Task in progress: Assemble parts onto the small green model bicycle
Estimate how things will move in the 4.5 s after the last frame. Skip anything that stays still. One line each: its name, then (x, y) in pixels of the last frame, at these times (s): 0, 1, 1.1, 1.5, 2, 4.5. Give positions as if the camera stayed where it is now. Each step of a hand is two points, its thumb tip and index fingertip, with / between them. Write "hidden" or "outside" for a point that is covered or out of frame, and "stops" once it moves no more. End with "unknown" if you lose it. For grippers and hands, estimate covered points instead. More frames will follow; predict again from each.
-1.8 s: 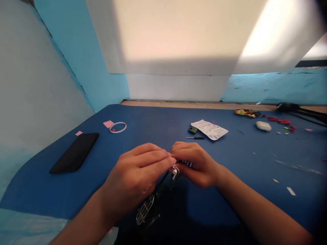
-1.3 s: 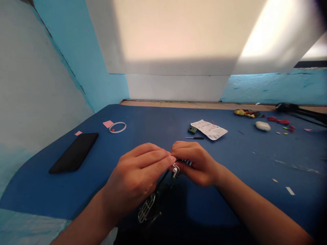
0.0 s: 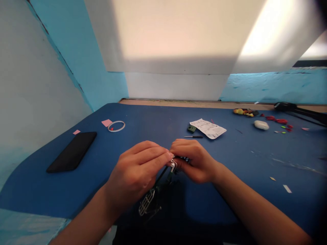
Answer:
small green model bicycle: (162, 182) (166, 151) (165, 141) (163, 136) (161, 138) (153, 135)
left hand: (164, 161)/(176, 160) (166, 169)/(161, 124) (162, 154)/(160, 127) (154, 141)/(157, 138) (147, 139)/(155, 136) (139, 145)/(144, 128)
right hand: (170, 162)/(176, 170) (177, 138)/(175, 142) (178, 133)/(175, 136) (177, 135)/(172, 135) (177, 137)/(171, 136) unknown

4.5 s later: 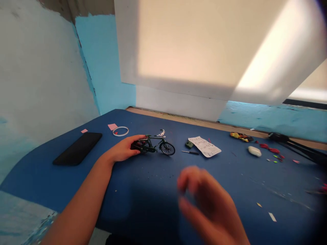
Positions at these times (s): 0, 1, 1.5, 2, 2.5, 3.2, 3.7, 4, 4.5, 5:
small green model bicycle: (153, 145) (144, 146) (146, 146) (145, 146) (152, 145) stops
dark green miniature pannier bag: (189, 144) (189, 144) (189, 144) (189, 144) (190, 144) (192, 143) (192, 134) (184, 147) (180, 156) (172, 164)
left hand: (139, 152)/(146, 137) (137, 156)/(140, 145) (140, 156)/(142, 146) (141, 156)/(141, 146) (140, 156)/(141, 142) (128, 146)/(128, 139) (176, 160)/(176, 149) (185, 160)/(186, 148) (168, 154)/(172, 173) (169, 159)/(176, 170)

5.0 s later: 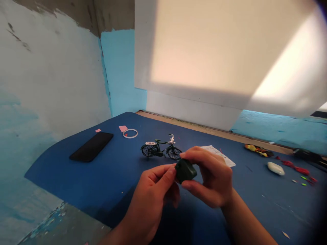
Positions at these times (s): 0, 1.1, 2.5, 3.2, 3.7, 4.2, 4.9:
small green model bicycle: (161, 149) (157, 153) (162, 159) (162, 159) (162, 158) (163, 161) (161, 146)
dark green miniature pannier bag: (185, 171) (144, 143) (152, 134) (162, 125) (160, 135) (160, 137) (161, 139)
left hand: (180, 166)/(187, 178) (147, 149)/(151, 148) (152, 139)/(154, 146) (149, 140)/(152, 147) (147, 139)/(149, 145) (147, 141)/(149, 148) (146, 154)/(148, 151)
right hand: (183, 184)/(180, 157) (150, 147)/(141, 142) (162, 142)/(154, 132) (171, 131)/(160, 121) (169, 140)/(158, 134) (168, 140)/(158, 135) (169, 151)/(164, 129)

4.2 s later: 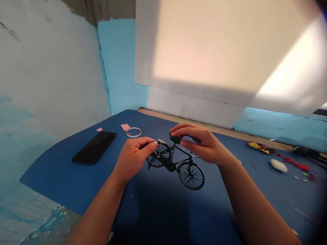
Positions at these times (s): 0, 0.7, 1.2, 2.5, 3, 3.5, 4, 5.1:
small green model bicycle: (175, 163) (173, 147) (176, 146) (190, 152) (188, 152) (192, 155) (188, 154) (189, 157)
dark green miniature pannier bag: (176, 139) (183, 144) (192, 153) (191, 167) (191, 169) (185, 170) (169, 147) (178, 164)
left hand: (158, 142)/(160, 149) (158, 157)/(161, 153) (171, 160)/(173, 154) (177, 171)/(179, 165) (179, 172)/(181, 167) (173, 169)/(175, 165) (164, 146)/(167, 147) (180, 169)/(176, 158)
right hand: (182, 142)/(171, 136) (188, 155)/(186, 132) (191, 165)/(197, 150) (188, 179)/(200, 161) (186, 180)/(199, 165) (183, 182)/(193, 165) (207, 152)/(211, 138) (202, 155)/(196, 152)

